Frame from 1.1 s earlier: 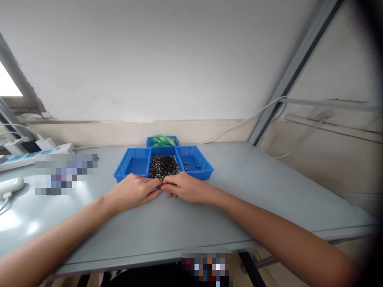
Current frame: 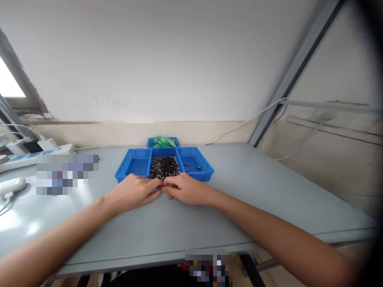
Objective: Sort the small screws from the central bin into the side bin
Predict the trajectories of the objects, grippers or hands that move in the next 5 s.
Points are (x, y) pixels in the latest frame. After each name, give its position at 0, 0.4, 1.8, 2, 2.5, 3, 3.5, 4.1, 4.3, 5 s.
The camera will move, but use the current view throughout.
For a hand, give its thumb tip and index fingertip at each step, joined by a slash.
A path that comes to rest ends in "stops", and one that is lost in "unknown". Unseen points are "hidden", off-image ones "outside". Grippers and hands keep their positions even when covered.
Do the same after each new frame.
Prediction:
left hand: (161, 191)/(155, 190) (160, 190)/(154, 193) (159, 191)/(154, 194) (159, 191)/(154, 194) (160, 191)/(154, 193) (158, 191)/(153, 194) (159, 190)/(156, 193) (161, 193)/(158, 197) stops

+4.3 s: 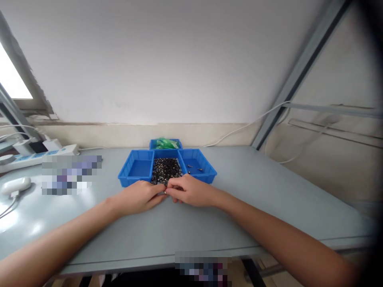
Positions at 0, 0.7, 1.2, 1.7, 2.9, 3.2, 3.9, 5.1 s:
left hand: (165, 195)/(161, 199) (163, 195)/(161, 199) (163, 195)/(160, 199) (163, 195)/(160, 198) (162, 196)/(159, 198) (164, 193)/(160, 193) (162, 192)/(162, 190) (159, 189)/(160, 192)

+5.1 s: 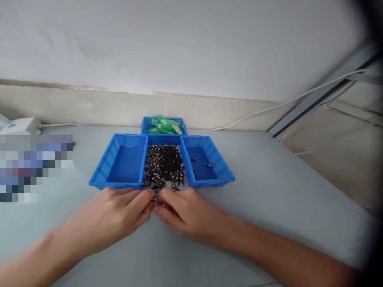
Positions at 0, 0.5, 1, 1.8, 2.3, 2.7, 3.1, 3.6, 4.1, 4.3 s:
small black and silver screw: (155, 200) (154, 197) (153, 206) (155, 207) (158, 207) (158, 208) (158, 206) (157, 205) (156, 209) (157, 209)
left hand: (151, 208)/(152, 207) (151, 205)/(145, 208) (155, 214)/(152, 206) (156, 213)/(154, 206) (156, 216)/(152, 210) stops
right hand: (159, 210)/(164, 212) (155, 199)/(162, 209) (162, 207)/(168, 220) (165, 211)/(169, 222) (164, 213)/(169, 218) (164, 216)/(167, 217) (165, 213)/(168, 216) (163, 214)/(168, 216) stops

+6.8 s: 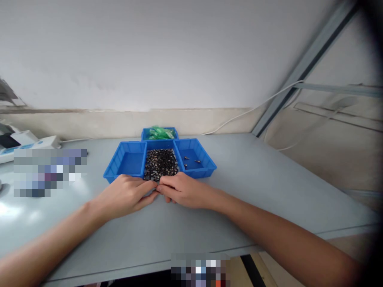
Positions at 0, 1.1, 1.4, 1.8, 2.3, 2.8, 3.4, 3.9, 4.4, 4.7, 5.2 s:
left hand: (156, 193)/(149, 194) (155, 194)/(150, 191) (156, 194)/(148, 195) (153, 191)/(156, 186) (152, 189)/(149, 189) (153, 193)/(148, 195) (153, 191)/(148, 193) (154, 191)/(149, 193) (154, 192)/(150, 194) (153, 194)/(150, 195) (154, 196)/(156, 191)
right hand: (160, 189)/(167, 198) (158, 190)/(163, 194) (157, 190)/(164, 195) (163, 188)/(161, 195) (161, 188)/(166, 196) (161, 188)/(167, 196) (163, 190)/(166, 197) (164, 192)/(167, 197) (165, 194)/(168, 198) stops

